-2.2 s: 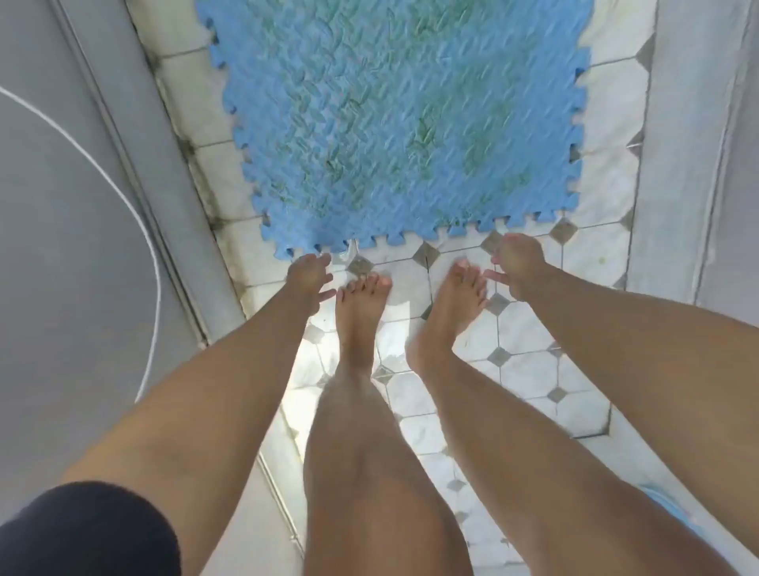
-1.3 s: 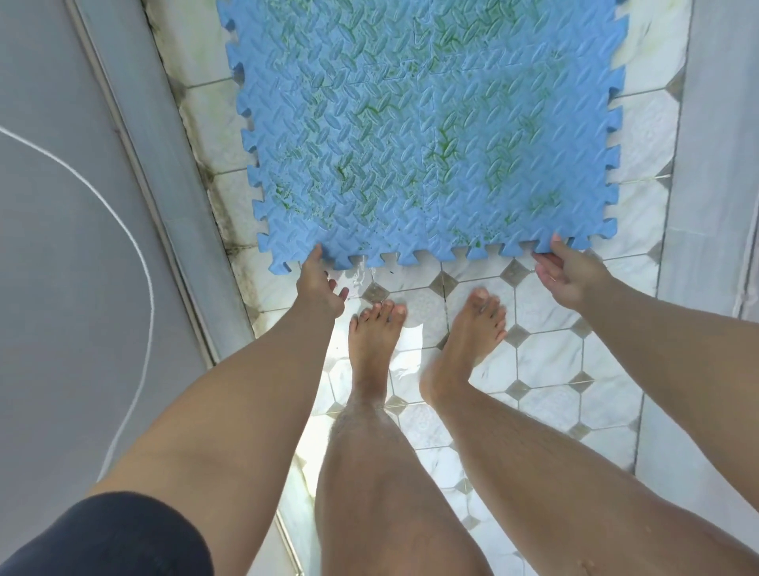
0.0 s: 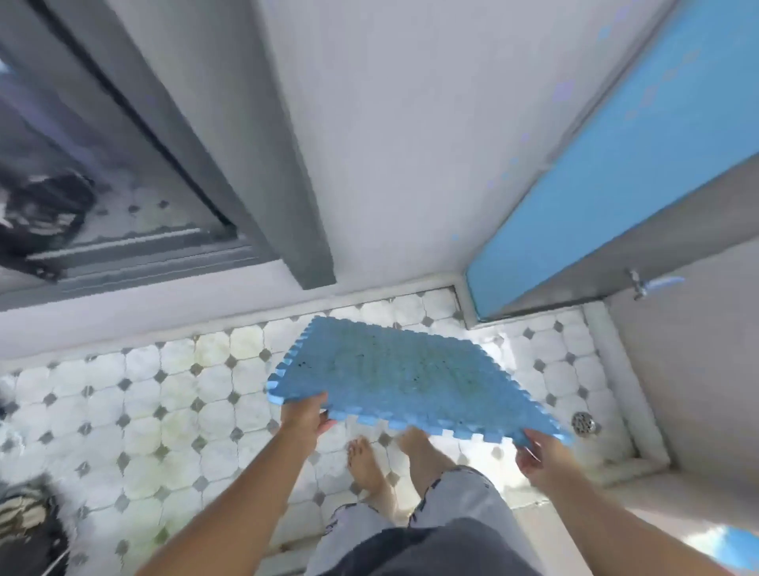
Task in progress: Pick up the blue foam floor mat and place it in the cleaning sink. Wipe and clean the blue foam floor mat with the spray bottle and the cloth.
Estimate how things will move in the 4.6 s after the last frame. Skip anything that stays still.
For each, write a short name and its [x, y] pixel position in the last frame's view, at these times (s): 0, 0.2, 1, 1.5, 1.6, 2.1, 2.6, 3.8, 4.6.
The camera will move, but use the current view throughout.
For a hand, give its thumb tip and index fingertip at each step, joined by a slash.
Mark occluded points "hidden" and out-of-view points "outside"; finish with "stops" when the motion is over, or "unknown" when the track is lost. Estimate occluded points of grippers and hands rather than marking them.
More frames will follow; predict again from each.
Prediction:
blue foam floor mat: [401, 375] [482, 391] [603, 404] [598, 405] [594, 410] [585, 399] [588, 390] [537, 396] [537, 396]
left hand: [328, 399]/[320, 387] [424, 376]/[419, 362] [603, 334]/[598, 326] [633, 327]/[623, 315] [625, 329]/[613, 317] [610, 330]/[598, 318] [609, 334]/[601, 322] outside outside
right hand: [521, 435]/[523, 432] [608, 495]/[612, 492] [735, 530]/[734, 566] [730, 531]/[720, 548] [730, 534]/[724, 552] [693, 510]/[692, 537] [666, 492]/[667, 516] outside outside

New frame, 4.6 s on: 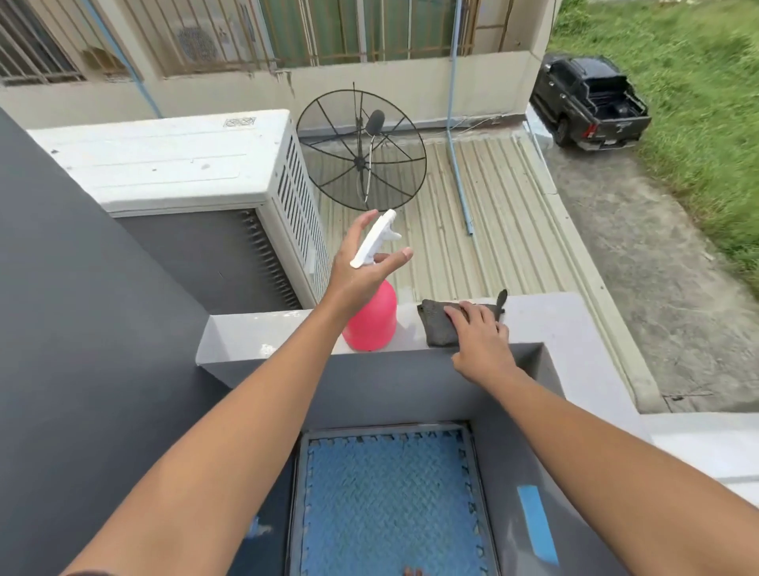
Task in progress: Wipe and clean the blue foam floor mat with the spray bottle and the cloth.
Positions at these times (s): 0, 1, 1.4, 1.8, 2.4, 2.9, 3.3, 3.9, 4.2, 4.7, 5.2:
pink spray bottle: [371, 306] outside outside outside outside outside outside outside outside outside outside
dark gray and yellow cloth: [453, 322] outside outside [387, 551] [353, 534] outside [333, 558] [396, 528] [365, 561] [378, 532] outside
left hand: [407, 252]/[381, 219] outside outside outside outside outside outside outside outside outside outside
right hand: [464, 358]/[451, 312] outside/[421, 573] outside [391, 555]/[390, 546] [356, 537]/[357, 530] outside [342, 566]/[334, 557] [400, 536]/[399, 529] [369, 574]/[366, 563] [388, 540]/[382, 527] outside

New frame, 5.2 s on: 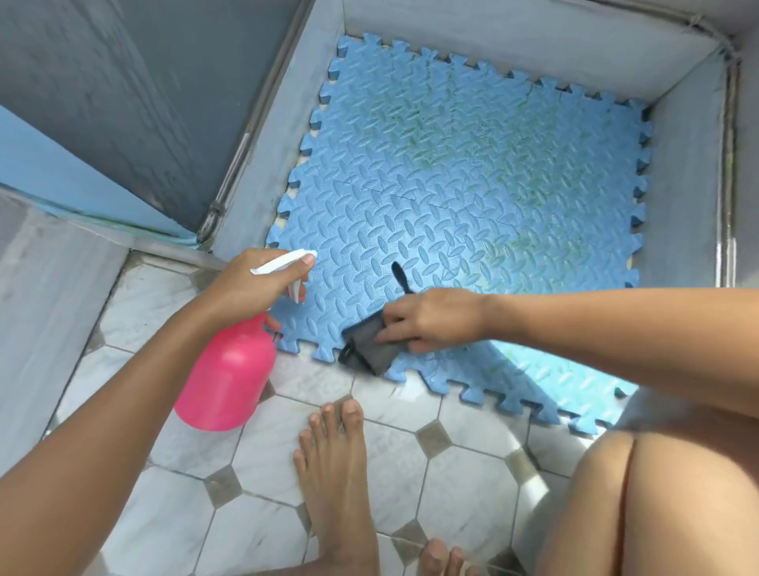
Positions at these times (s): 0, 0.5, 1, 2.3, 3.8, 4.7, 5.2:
pink spray bottle: [230, 366] [349, 298] [367, 285] [349, 300] [356, 299] [339, 304] [339, 273]
dark gray and yellow cloth: [375, 341] [593, 210] [597, 203] [545, 253] [491, 320] [563, 206] [500, 227]
left hand: [317, 254]/[308, 282] [470, 255]/[430, 253] [480, 243]/[423, 234] [470, 253]/[417, 244] [479, 261]/[427, 247] [452, 255]/[409, 249] [437, 191]/[409, 203]
right hand: [409, 345]/[382, 336] [595, 236]/[613, 214] [599, 224]/[608, 206] [546, 281]/[549, 268] [517, 352]/[502, 334] [558, 236]/[551, 209] [527, 245]/[508, 230]

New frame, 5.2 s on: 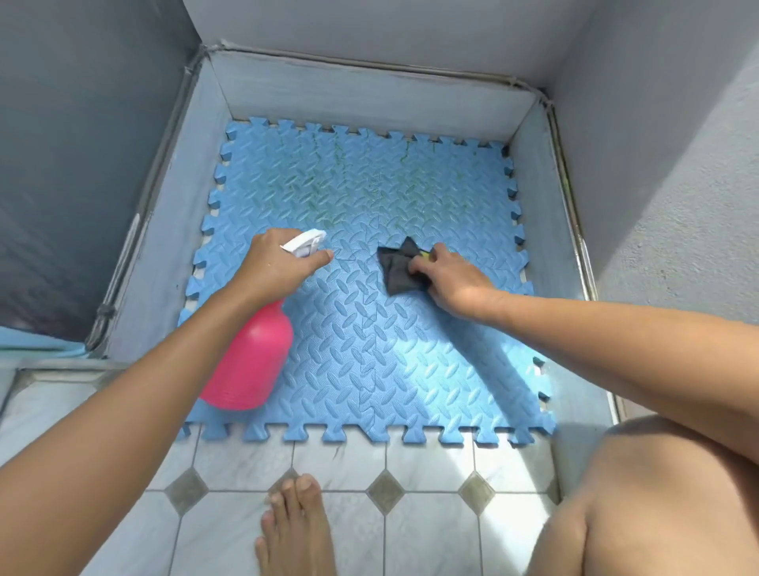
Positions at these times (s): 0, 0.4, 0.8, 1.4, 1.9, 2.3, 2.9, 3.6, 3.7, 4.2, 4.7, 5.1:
pink spray bottle: [251, 347] [292, 285] [294, 244] [283, 233] [276, 246] [280, 236] [271, 233] [262, 263] [260, 267] [228, 297] [224, 291] [207, 304]
dark gray and yellow cloth: [403, 267] [474, 231] [487, 223] [491, 223] [378, 193] [424, 153] [356, 178] [461, 145] [460, 148] [429, 162] [397, 166] [396, 166]
left hand: [331, 250]/[310, 264] [390, 215]/[350, 227] [381, 176]/[347, 187] [368, 171]/[326, 181] [353, 174]/[312, 187] [354, 171]/[314, 168] [337, 151]/[310, 177] [331, 185]/[309, 197] [333, 188]/[304, 204] [275, 201]/[251, 225] [256, 187]/[230, 211] [245, 198]/[211, 221]
right hand: [430, 279]/[411, 268] [497, 256]/[486, 233] [492, 239]/[497, 224] [489, 233]/[500, 220] [392, 209]/[387, 203] [417, 175]/[414, 155] [370, 194]/[355, 185] [465, 164]/[464, 149] [462, 168]/[461, 155] [424, 176]/[427, 163] [391, 183]/[394, 167] [392, 183]/[395, 167]

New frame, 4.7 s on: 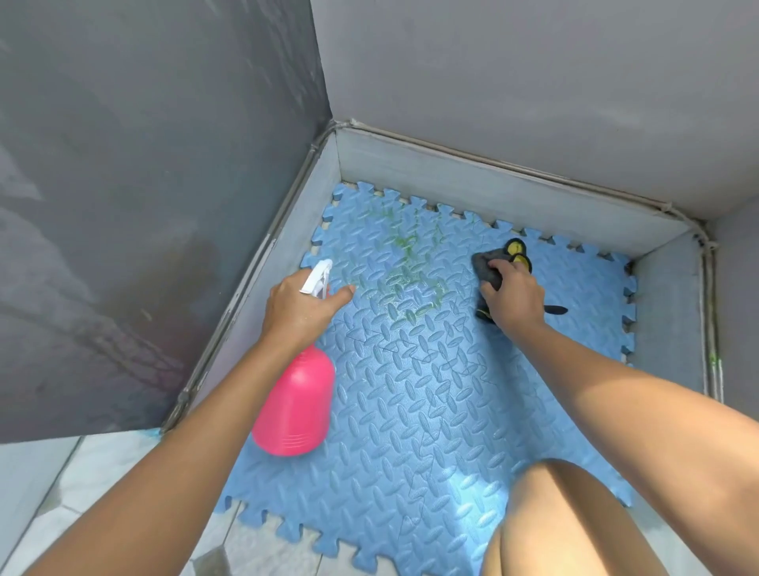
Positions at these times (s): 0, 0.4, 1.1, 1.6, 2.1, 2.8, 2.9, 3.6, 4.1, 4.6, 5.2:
pink spray bottle: [295, 390] [277, 402] [279, 429] [305, 381] [260, 417] [257, 415] stops
dark gray and yellow cloth: [498, 266] [496, 266] [495, 267] [495, 267] [411, 255] [373, 359] [366, 337] [349, 194] [459, 218] [370, 326] [360, 301]
left hand: [351, 284]/[320, 303] [337, 294]/[300, 315] [369, 334]/[328, 344] [381, 283]/[340, 298] [325, 310]/[294, 322] [319, 306]/[289, 321] [317, 306]/[288, 320] [305, 307]/[280, 319] stops
right hand: [487, 284]/[494, 265] [488, 284]/[495, 264] [486, 283]/[494, 263] [486, 282]/[493, 263] [414, 280]/[408, 265] [399, 382]/[377, 370] [398, 346]/[375, 340] [360, 212]/[350, 199] [461, 238]/[464, 221] [398, 328]/[377, 324] [388, 283]/[383, 271]

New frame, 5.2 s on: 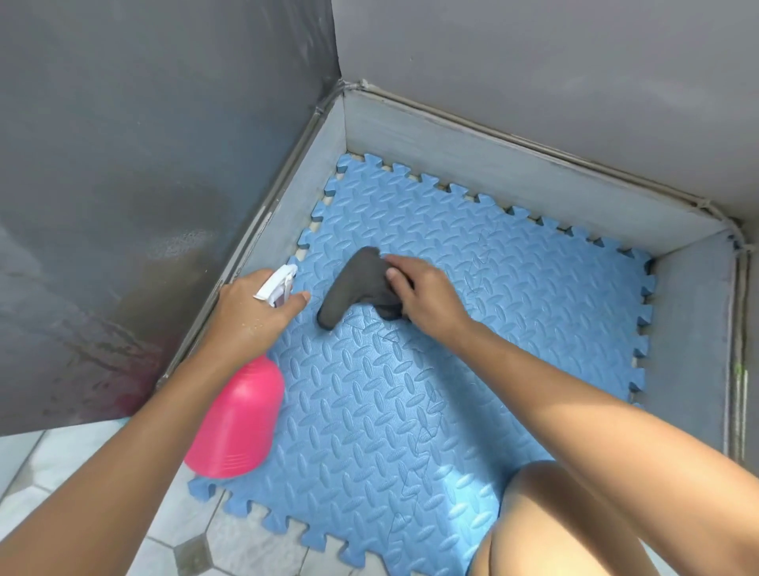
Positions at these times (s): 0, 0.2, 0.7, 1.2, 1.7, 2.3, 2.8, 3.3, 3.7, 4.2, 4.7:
pink spray bottle: [238, 406] [237, 407] [236, 408] [210, 486] [154, 558] outside [180, 525] [241, 438] [235, 438] [232, 437] [140, 570]
dark gray and yellow cloth: [362, 286] [362, 271] [528, 220] [389, 192] [316, 236] [402, 204] [331, 379] [504, 221] [396, 184] [428, 262] [428, 247]
left hand: [304, 290]/[279, 304] [306, 291]/[279, 303] [305, 290]/[282, 302] [280, 352]/[248, 379] [236, 426]/[205, 448] [217, 435]/[207, 441] [283, 392]/[246, 407] [340, 327]/[292, 341] [298, 304]/[264, 330] [304, 311]/[277, 325] [269, 467]/[216, 475]
right hand: [394, 268]/[389, 254] [375, 308]/[368, 276] [543, 248]/[542, 229] [399, 216]/[393, 203] [327, 261]/[320, 246] [409, 227]/[402, 211] [365, 380]/[341, 376] [505, 243]/[507, 224] [395, 208]/[397, 195] [450, 284]/[437, 266] [431, 273]/[432, 254]

